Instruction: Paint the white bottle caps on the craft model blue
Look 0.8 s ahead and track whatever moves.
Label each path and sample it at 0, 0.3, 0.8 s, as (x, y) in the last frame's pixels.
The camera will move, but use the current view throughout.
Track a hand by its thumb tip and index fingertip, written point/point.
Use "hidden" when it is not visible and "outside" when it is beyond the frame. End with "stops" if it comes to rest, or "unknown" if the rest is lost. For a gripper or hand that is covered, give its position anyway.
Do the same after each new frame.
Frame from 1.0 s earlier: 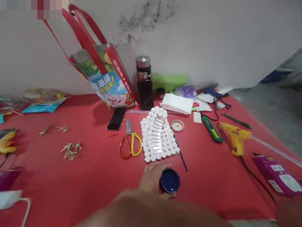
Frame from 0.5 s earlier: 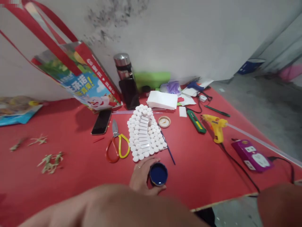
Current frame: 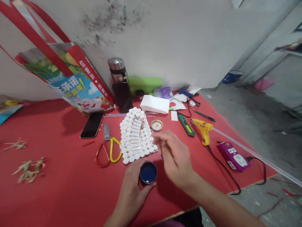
left hand: (152, 180)/(146, 159) (149, 181)/(143, 160) (100, 139)/(108, 137)
right hand: (162, 144)/(151, 138) (169, 136)/(164, 132) (164, 143)/(161, 140)

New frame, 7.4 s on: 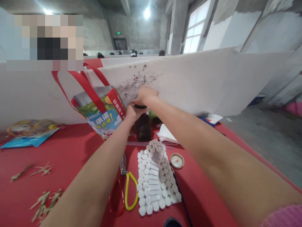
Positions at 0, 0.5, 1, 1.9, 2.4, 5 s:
left hand: (144, 101)/(142, 100) (148, 109)/(143, 106) (146, 108)/(143, 105) (149, 110)/(144, 106) (148, 110)/(144, 105) (149, 110)/(138, 102)
right hand: (133, 102)/(141, 90) (138, 103)/(138, 98) (134, 103)/(140, 91) (138, 102)/(139, 100) (139, 101)/(140, 100) (163, 116)/(163, 120)

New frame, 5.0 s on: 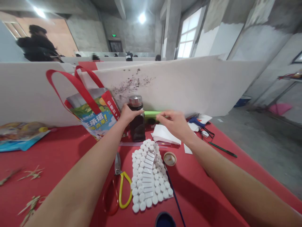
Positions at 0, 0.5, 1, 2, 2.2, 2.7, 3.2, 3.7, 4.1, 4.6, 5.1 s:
small jar of blue paint: (165, 221) (165, 221) (165, 221) (165, 221) (165, 221) (165, 221) (165, 221) (165, 221) (166, 226) (140, 170) (140, 177)
thin blue paintbrush: (175, 194) (175, 194) (175, 194) (197, 200) (198, 186) (191, 172) (200, 163) (194, 160) (190, 159) (196, 155) (193, 165)
left hand: (143, 111)/(133, 104) (136, 130)/(126, 122) (128, 162)/(122, 154) (135, 181)/(139, 174) (136, 181)/(143, 176) (135, 181)/(141, 176) outside/(164, 187) outside/(165, 211) outside/(166, 216) (157, 188)/(136, 169) (152, 193)/(139, 171)

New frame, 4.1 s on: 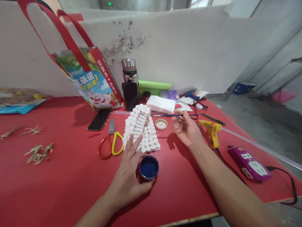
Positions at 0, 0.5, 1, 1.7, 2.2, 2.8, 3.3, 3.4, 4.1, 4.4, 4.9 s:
small jar of blue paint: (149, 168) (124, 118) (126, 130) (140, 141) (142, 143) (141, 142) (141, 141) (141, 141) (142, 142) (141, 141) (140, 139)
thin blue paintbrush: (174, 115) (178, 103) (173, 114) (175, 127) (168, 127) (168, 126) (167, 121) (167, 121) (164, 123) (166, 122) (169, 121)
left hand: (147, 172)/(148, 159) (138, 129)/(120, 115) (136, 140)/(126, 125) (141, 150)/(143, 132) (141, 151)/(145, 133) (142, 149)/(145, 133) (145, 148)/(144, 133) (145, 148)/(144, 133) (144, 149)/(145, 133) (146, 149)/(144, 133) (145, 148)/(143, 131)
right hand: (182, 106)/(176, 112) (179, 98)/(177, 101) (175, 108)/(176, 116) (162, 134)/(162, 137) (154, 134)/(158, 142) (156, 132)/(159, 138) (162, 120)/(165, 127) (163, 118)/(167, 124) (156, 125)/(160, 132) (161, 120)/(164, 127) (160, 122)/(163, 129)

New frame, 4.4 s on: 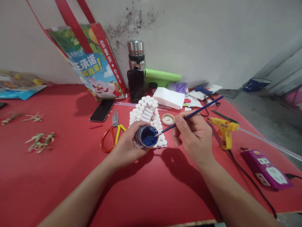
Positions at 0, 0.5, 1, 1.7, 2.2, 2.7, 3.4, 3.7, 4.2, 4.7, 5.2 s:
small jar of blue paint: (147, 137) (146, 135) (133, 124) (124, 119) stops
thin blue paintbrush: (186, 118) (190, 117) (192, 114) (165, 131) (165, 131) (162, 132) (165, 130) stops
left hand: (153, 145)/(151, 128) (151, 144)/(149, 126) (144, 132)/(133, 117) (136, 125)/(123, 112) stops
right hand: (175, 115)/(177, 123) (175, 117)/(175, 126) (186, 108)/(182, 117) (154, 131)/(157, 140) (154, 133)/(155, 140) (153, 134)/(154, 141) (155, 131)/(157, 139) (155, 131)/(158, 138) (154, 132)/(158, 141) stops

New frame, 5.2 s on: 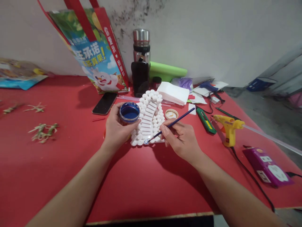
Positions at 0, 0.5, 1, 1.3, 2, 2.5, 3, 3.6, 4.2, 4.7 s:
small jar of blue paint: (129, 113) (129, 114) (129, 114) (129, 114) (130, 113) (130, 114) (142, 122) (148, 127) (130, 113) (131, 114)
thin blue paintbrush: (171, 125) (172, 124) (171, 125) (169, 125) (167, 127) (168, 127) (205, 121) (196, 120) (174, 121) (169, 125)
left hand: (140, 121)/(128, 106) (140, 121)/(128, 106) (140, 121)/(128, 106) (140, 121)/(128, 106) (140, 121)/(128, 106) (141, 121)/(129, 106) (149, 130)/(144, 113) (151, 135)/(151, 118) (141, 121)/(129, 106) (141, 121)/(129, 106)
right hand: (159, 126)/(161, 135) (160, 126)/(161, 133) (159, 127)/(160, 132) (158, 128)/(159, 134) (156, 129)/(158, 137) (158, 129)/(159, 137) (186, 118)/(179, 124) (177, 120)/(173, 128) (165, 121)/(165, 130) (158, 126)/(159, 135)

